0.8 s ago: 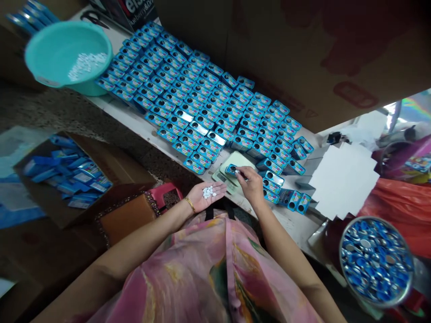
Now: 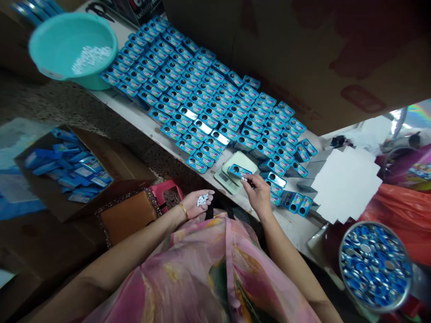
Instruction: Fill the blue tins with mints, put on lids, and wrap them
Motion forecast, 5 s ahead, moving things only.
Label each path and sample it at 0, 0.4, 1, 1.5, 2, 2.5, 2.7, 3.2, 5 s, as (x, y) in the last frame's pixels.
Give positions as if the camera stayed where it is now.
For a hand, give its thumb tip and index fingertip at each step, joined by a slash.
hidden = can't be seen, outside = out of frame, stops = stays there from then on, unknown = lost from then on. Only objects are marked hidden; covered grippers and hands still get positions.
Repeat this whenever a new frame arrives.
blue mint tin: (240, 172) (238, 170) (345, 132) (313, 137) stops
blue mint tin: (294, 202) (294, 202) (294, 202) (294, 202) (291, 202) (250, 171) (239, 168) stops
handful of white mints: (203, 200) (209, 196) (204, 187) (211, 190) (221, 198) (207, 194) (199, 196) (198, 204) hidden
left hand: (209, 192)/(213, 192) (215, 187)/(216, 190) (210, 179)/(210, 180) (216, 183)/(217, 184) (225, 190)/(226, 192) (210, 186)/(213, 187) (202, 186)/(207, 186) (205, 193)/(210, 195) (175, 202)/(175, 208)
right hand: (242, 181)/(240, 178) (233, 182)/(233, 168) (346, 142)/(356, 130) (327, 173)/(323, 163) (305, 211)/(296, 203) (254, 179)/(255, 164) (238, 175)/(238, 163) (203, 208)/(202, 201) (264, 217)/(264, 211)

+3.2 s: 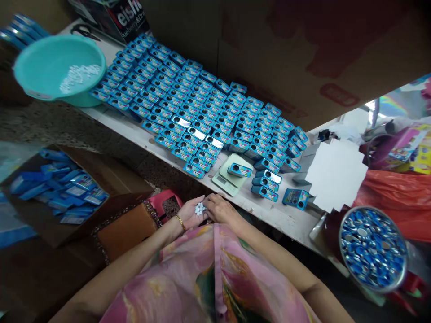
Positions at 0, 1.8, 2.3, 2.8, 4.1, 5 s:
handful of white mints: (199, 209) hidden (177, 209) (162, 212) (223, 213) (222, 178)
left hand: (205, 197)/(210, 199) (176, 210)/(177, 216) (184, 194)/(182, 201) (168, 202)/(168, 204) (226, 201)/(230, 203) (224, 171)/(228, 168)
right hand: (205, 212)/(203, 206) (266, 216)/(264, 209) (271, 217)/(273, 207) (269, 215)/(273, 206) (229, 216)/(224, 207) (241, 168)/(235, 164)

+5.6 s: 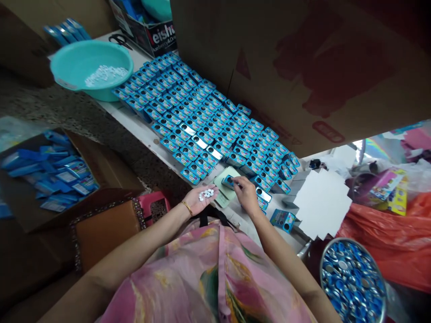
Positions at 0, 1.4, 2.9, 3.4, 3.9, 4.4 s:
handful of white mints: (207, 194) (212, 204) hidden hidden hidden hidden
left hand: (209, 188)/(214, 185) (215, 192)/(221, 194) (214, 196)/(221, 201) (215, 205)/(216, 204) (230, 185)/(235, 183) (211, 188)/(210, 190)
right hand: (235, 185)/(228, 180) (221, 203)/(216, 195) (213, 215)/(208, 207) (225, 214)/(220, 209) (244, 226)/(238, 223) (242, 248)/(239, 244)

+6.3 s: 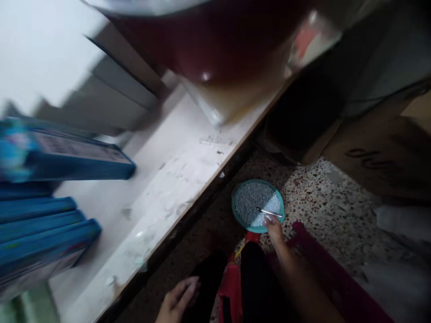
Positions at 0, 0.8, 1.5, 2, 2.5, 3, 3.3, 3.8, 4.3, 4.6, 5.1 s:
blue mint tin: (67, 154) (67, 154) (67, 154) (67, 154) (67, 154) (67, 154) (67, 154) (67, 154) (36, 202) hidden hidden

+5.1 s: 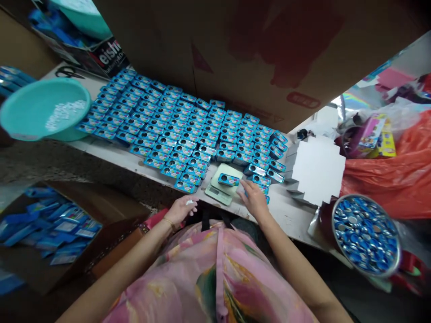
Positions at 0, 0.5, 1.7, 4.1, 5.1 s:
left hand: (196, 205)/(198, 200) (217, 184)/(221, 185) (199, 196)/(196, 197) (235, 233)/(231, 233) (226, 215)/(228, 220)
right hand: (239, 193)/(239, 182) (251, 229)/(247, 222) (242, 230)/(236, 225) (251, 244)/(249, 243) (215, 229)/(211, 225)

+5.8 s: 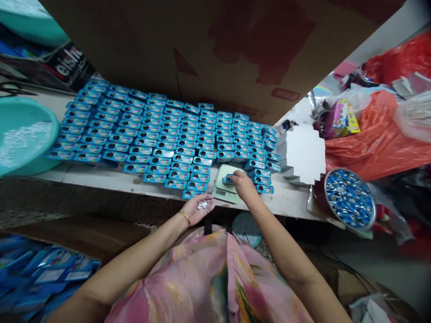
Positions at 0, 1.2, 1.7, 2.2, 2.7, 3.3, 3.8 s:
handful of white mints: (203, 205) (195, 206) (195, 202) hidden hidden hidden hidden
left hand: (207, 196)/(211, 197) (200, 197)/(203, 197) (201, 196)/(203, 195) (207, 188)/(207, 189) (227, 181)/(227, 181) (237, 179)/(238, 178) (234, 172)/(236, 171)
right hand: (234, 181)/(227, 177) (236, 178)/(230, 173) (249, 188)/(242, 181) (249, 223)/(244, 219) (250, 230)/(245, 225) (252, 234)/(246, 229) (252, 238)/(247, 233)

